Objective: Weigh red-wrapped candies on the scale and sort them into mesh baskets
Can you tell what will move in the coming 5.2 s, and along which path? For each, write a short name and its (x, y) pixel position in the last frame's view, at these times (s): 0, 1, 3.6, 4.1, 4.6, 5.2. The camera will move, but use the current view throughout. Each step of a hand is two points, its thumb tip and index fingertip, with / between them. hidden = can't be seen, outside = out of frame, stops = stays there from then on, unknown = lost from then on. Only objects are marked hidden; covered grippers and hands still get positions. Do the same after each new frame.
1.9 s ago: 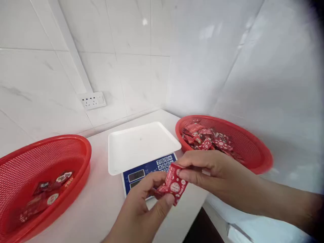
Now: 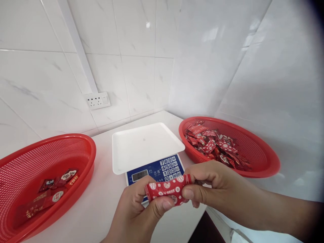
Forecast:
red candy packet with white circles: (169, 189) (177, 188) (149, 140) stops
red snack packet with gold ends: hidden hidden hidden (226, 129) (222, 129) (179, 164)
left hand: (173, 193)/(171, 203) (166, 195)/(167, 170) unknown
right hand: (176, 195)/(184, 208) (179, 188)/(176, 183) (218, 150)/(206, 138) (222, 133)/(217, 126) (216, 128)/(211, 124) (181, 166)/(180, 165)

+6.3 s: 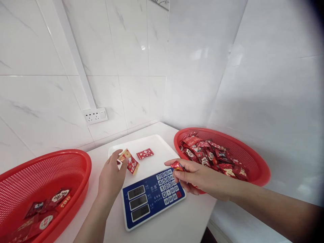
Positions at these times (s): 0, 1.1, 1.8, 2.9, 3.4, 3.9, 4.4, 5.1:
small red and yellow candy: (177, 167) (167, 182) (173, 190) (172, 195) (171, 193) (171, 201) (172, 195) (173, 192)
left hand: (126, 157)/(122, 150) (160, 180)/(160, 184) (169, 196)/(169, 191) (169, 194)/(163, 191) (162, 191)/(162, 200) (161, 191)/(159, 206) (164, 194)/(162, 199) (161, 204)/(170, 216)
right hand: (171, 171)/(167, 169) (170, 184)/(181, 202) (173, 186)/(176, 185) (168, 194)/(178, 194) (172, 195)/(177, 194) (175, 195)/(187, 202) (175, 195)/(183, 201) (176, 194)/(182, 205)

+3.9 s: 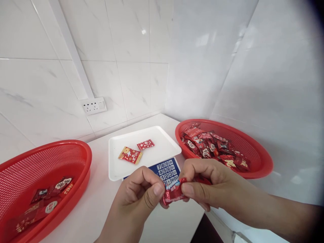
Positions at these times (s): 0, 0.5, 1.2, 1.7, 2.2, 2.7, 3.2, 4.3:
small red and yellow candy: (174, 192) (176, 186) (176, 183) (176, 185) (180, 192) (177, 189) (173, 182) (144, 158)
small bright red candy with gold lettering: (202, 181) (205, 180) (204, 180) (206, 182) (210, 185) (208, 187) (204, 182) (183, 177)
left hand: (164, 181)/(161, 196) (167, 184)/(164, 189) (163, 194)/(172, 206) (173, 191)/(162, 172) (176, 199)/(166, 182) (174, 189)/(167, 178) (169, 182)/(164, 182) (173, 179)/(169, 182)
right hand: (179, 185)/(190, 192) (178, 185)/(185, 191) (180, 184)/(185, 195) (179, 191)/(193, 197) (182, 193)/(190, 200) (181, 189)/(190, 204) (181, 187)/(180, 191) (181, 158)/(172, 153)

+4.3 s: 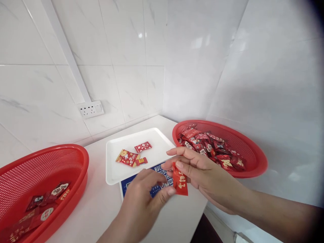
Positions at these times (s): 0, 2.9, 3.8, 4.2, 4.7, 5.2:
small bright red candy with gold lettering: (180, 180) (155, 147) stops
dark red snack packet: hidden hidden hidden hidden (177, 176) (171, 175)
long red patterned candy packet: hidden hidden hidden hidden (212, 199) (205, 198)
right hand: (175, 161)/(168, 156) (297, 133)/(284, 139) (205, 137)/(202, 136) (207, 134)/(208, 134) (188, 187)/(185, 174) (177, 181)/(180, 184)

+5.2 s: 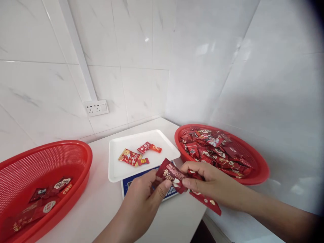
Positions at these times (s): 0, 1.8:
left hand: (170, 178)/(168, 191) (169, 191)/(171, 195)

